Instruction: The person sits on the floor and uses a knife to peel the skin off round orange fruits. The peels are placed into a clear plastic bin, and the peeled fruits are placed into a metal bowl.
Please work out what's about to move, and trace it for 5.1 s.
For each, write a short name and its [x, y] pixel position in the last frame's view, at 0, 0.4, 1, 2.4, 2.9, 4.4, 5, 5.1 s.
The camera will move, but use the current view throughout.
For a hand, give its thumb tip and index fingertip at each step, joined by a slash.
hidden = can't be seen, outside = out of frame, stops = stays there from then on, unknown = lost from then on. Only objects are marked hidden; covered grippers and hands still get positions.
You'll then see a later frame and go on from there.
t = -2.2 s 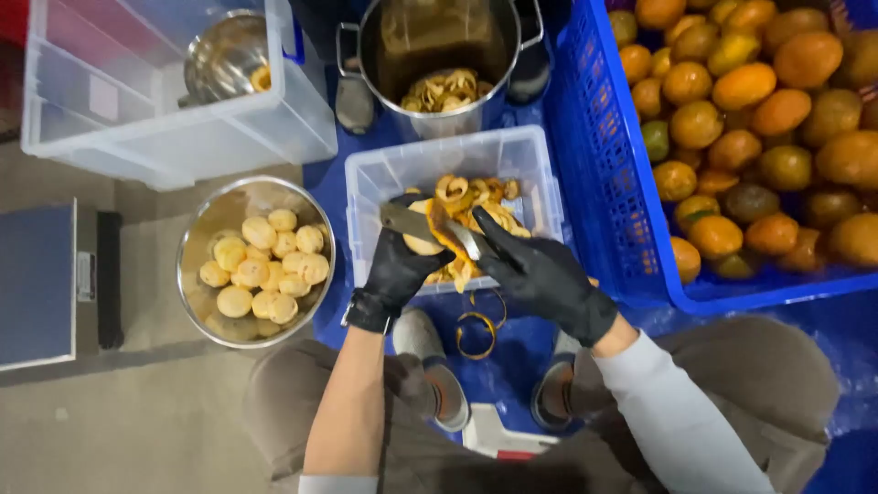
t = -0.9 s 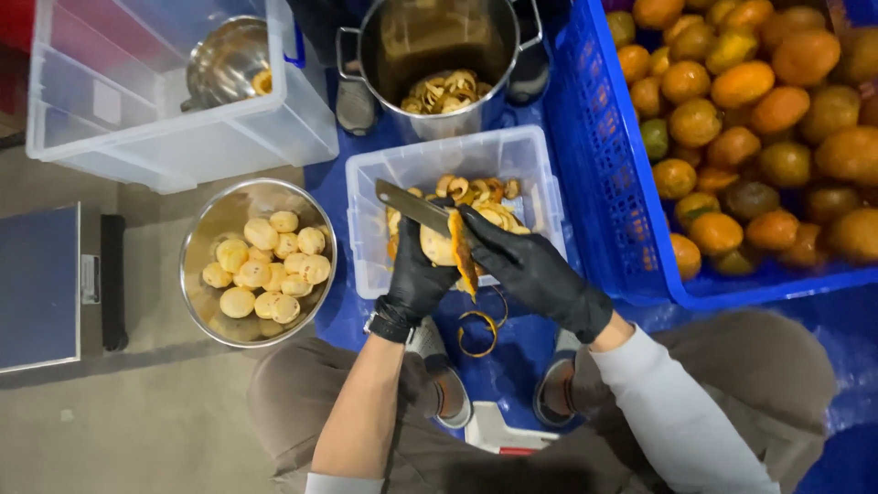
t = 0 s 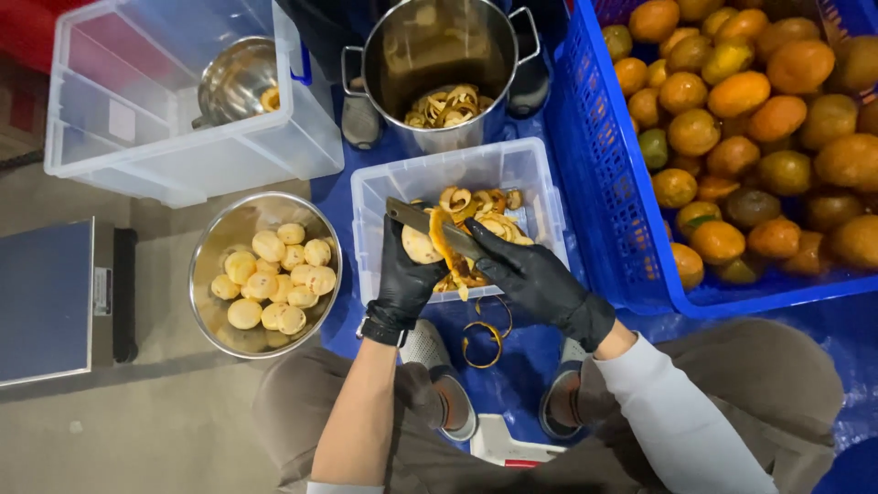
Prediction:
knife with wooden handle: [456, 237] [478, 206] [474, 216] [447, 219] [469, 218] [474, 211] [471, 250] [461, 238]
mostly peeled pale orange: [425, 239] [453, 238] [431, 225] [445, 244] [429, 234] [444, 253] [443, 234] [440, 240]
left hand: [464, 255]/[429, 202] [484, 259]/[443, 211] [419, 218]/[412, 197] [424, 223]/[424, 205] [398, 222]/[416, 211] [418, 215]/[447, 227] [458, 222]/[448, 210] [405, 207]/[450, 208]
right hand: [477, 261]/[466, 225] [492, 221]/[494, 205] [490, 254]/[501, 209] [472, 251]/[471, 208] [486, 249]/[484, 212] [489, 242]/[479, 200] [474, 251]/[462, 226] [470, 250]/[462, 226]

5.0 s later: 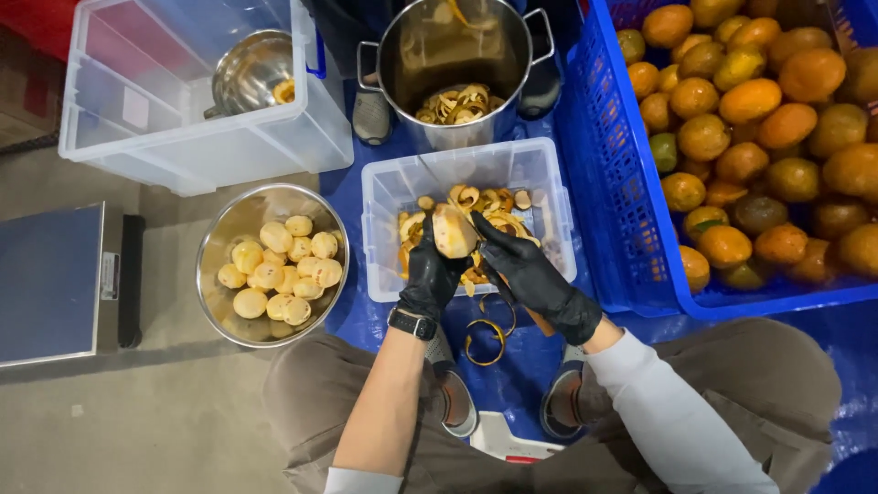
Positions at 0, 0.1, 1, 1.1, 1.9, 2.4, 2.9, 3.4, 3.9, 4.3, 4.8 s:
knife with wooden handle: [480, 247] [470, 234] [460, 246] [459, 242] [467, 218] [454, 237] [466, 228] [452, 244] [490, 226] [453, 248] [457, 258]
mostly peeled pale orange: [453, 231] [449, 236] [446, 229] [452, 230] [429, 223] [443, 230] [447, 228] [432, 227] [423, 231] stops
left hand: [468, 218]/[457, 207] [416, 202]/[459, 205] [466, 239]/[446, 213] [435, 225]/[441, 215] [402, 217]/[411, 203] [420, 224]/[435, 214] [441, 234]/[423, 206] [408, 221]/[428, 209] [392, 204]/[430, 208] [385, 203]/[426, 203] [404, 200]/[427, 207]
right hand: [483, 248]/[471, 223] [478, 247]/[471, 223] [476, 266]/[472, 221] [475, 260]/[474, 214] [485, 245]/[473, 214] [469, 255]/[463, 208] [479, 249]/[473, 206] [469, 262]/[462, 215] [497, 248]/[495, 216] [466, 269]/[453, 229] [472, 274]/[458, 231]

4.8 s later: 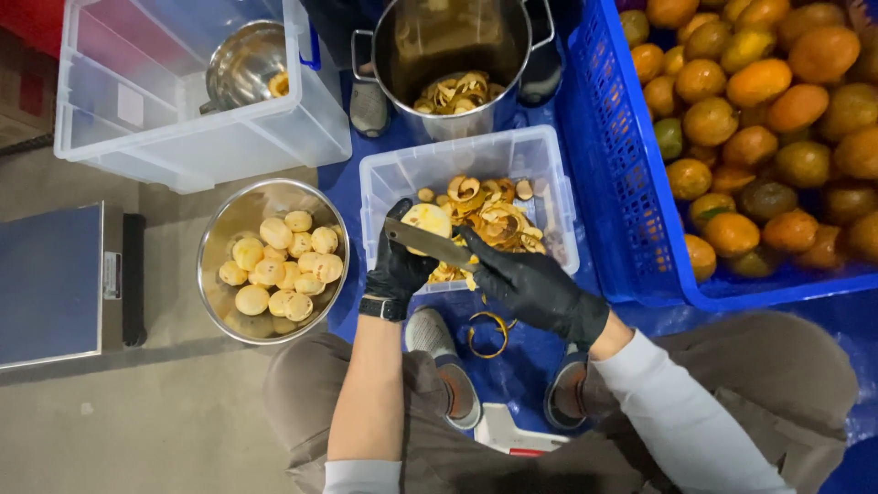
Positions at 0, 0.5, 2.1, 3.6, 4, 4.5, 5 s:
knife with wooden handle: [457, 255] [486, 212] [382, 270] [707, 199] [693, 172] [481, 223] [431, 264]
mostly peeled pale orange: [425, 229] [446, 241] hidden hidden hidden hidden hidden
round orange with skin: [731, 235] [731, 235] hidden hidden [636, 204] [440, 247] [401, 246]
left hand: [403, 196]/[427, 203] [431, 206]/[450, 221] [337, 261]/[342, 259] [639, 231]/[639, 219] [593, 182]/[621, 212] [426, 239]/[426, 236] [400, 233]/[394, 229]
right hand: [472, 271]/[457, 228] [502, 244]/[494, 201] [385, 287]/[390, 272] [693, 232]/[722, 213] [642, 202]/[653, 200] [475, 249]/[475, 230] [447, 280]/[440, 250]

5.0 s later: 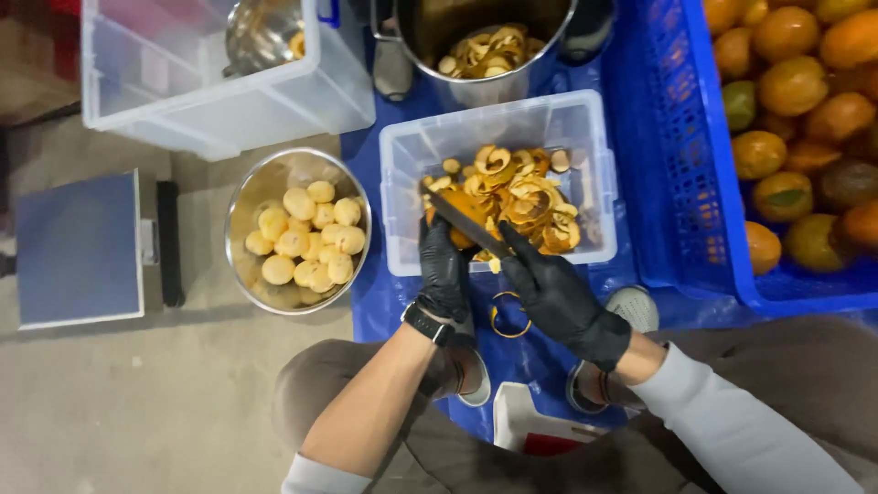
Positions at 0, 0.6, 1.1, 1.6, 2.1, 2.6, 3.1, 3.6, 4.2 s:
knife with wooden handle: [488, 242] [484, 239] [501, 236] [526, 208] [490, 232] [499, 227] [503, 232] [497, 229] [490, 229]
round orange with skin: [453, 220] [461, 228] [466, 220] [470, 217] [458, 208] [456, 208] [453, 212] [473, 220] [466, 219]
left hand: [451, 205]/[444, 200] [459, 209]/[443, 203] [452, 199]/[447, 197] [440, 204]/[452, 191] [431, 197]/[443, 185] [431, 194]/[452, 189] [436, 202]/[457, 197] [454, 212]/[471, 212] [459, 219]/[467, 213]
right hand: [507, 261]/[498, 226] [498, 256]/[497, 220] [499, 244]/[502, 219] [532, 224]/[539, 197] [504, 252]/[513, 200] [513, 249]/[523, 188] [521, 251]/[525, 193] [510, 250]/[504, 197] [502, 251]/[489, 207]

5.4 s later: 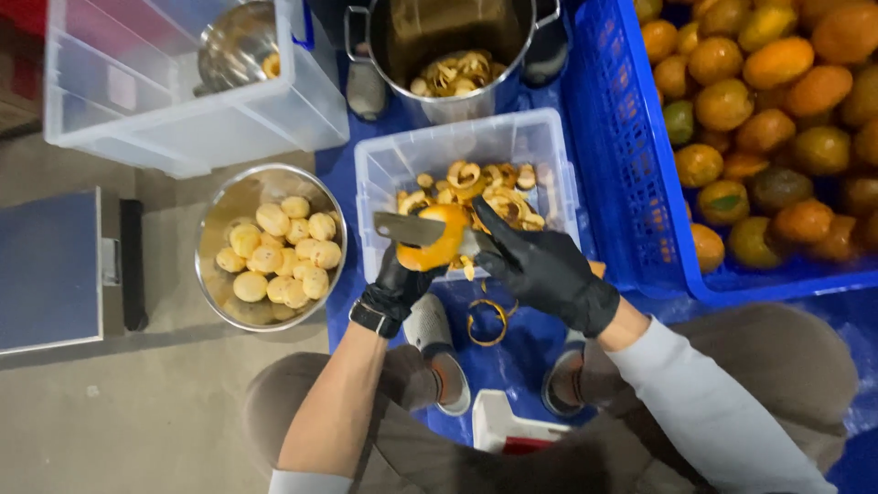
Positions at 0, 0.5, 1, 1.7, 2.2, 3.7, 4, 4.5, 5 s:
knife with wooden handle: [466, 240] [464, 240] [466, 242] [467, 245] [469, 242] [460, 226] [455, 220] [440, 211] [445, 223]
round orange with skin: [440, 233] [443, 237] [433, 228] [430, 232] [435, 231] [431, 208] [440, 209] [424, 201] [426, 202]
left hand: [404, 208]/[433, 205] [425, 225]/[439, 206] [424, 236]/[447, 217] [413, 223]/[419, 209] [427, 227]/[438, 217] [414, 206]/[431, 205] [419, 204]/[435, 195] [404, 193]/[421, 184] [401, 201]/[417, 186]
right hand: [480, 264]/[472, 207] [478, 257]/[464, 213] [479, 258]/[469, 214] [480, 262]/[471, 213] [484, 258]/[474, 214] [466, 245]/[469, 197] [462, 239]/[463, 187] [449, 229]/[445, 177] [464, 243]/[453, 190]

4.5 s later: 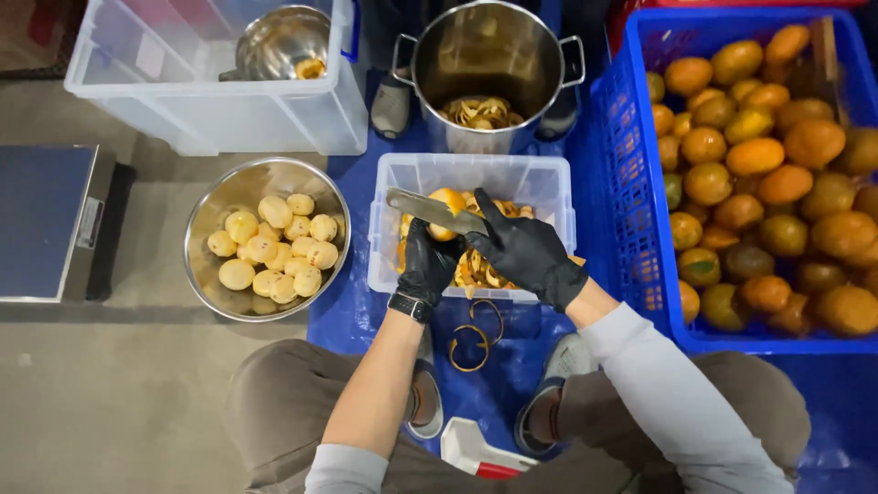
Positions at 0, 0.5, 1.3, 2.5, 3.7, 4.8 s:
knife with wooden handle: [466, 222] [471, 234] [478, 237] stops
round orange with skin: [444, 214] [444, 217] [449, 230] [454, 233] [441, 227] [438, 231]
left hand: [428, 203]/[444, 198] [421, 211]/[438, 200] [432, 213]/[448, 211] [423, 213]/[433, 204] [416, 210]/[425, 199] [411, 217]/[425, 209]
right hand: [473, 240]/[476, 193] [486, 254]/[484, 205] [491, 258]/[485, 209] [491, 256]/[481, 208] [493, 254]/[482, 214] [496, 256]/[486, 213]

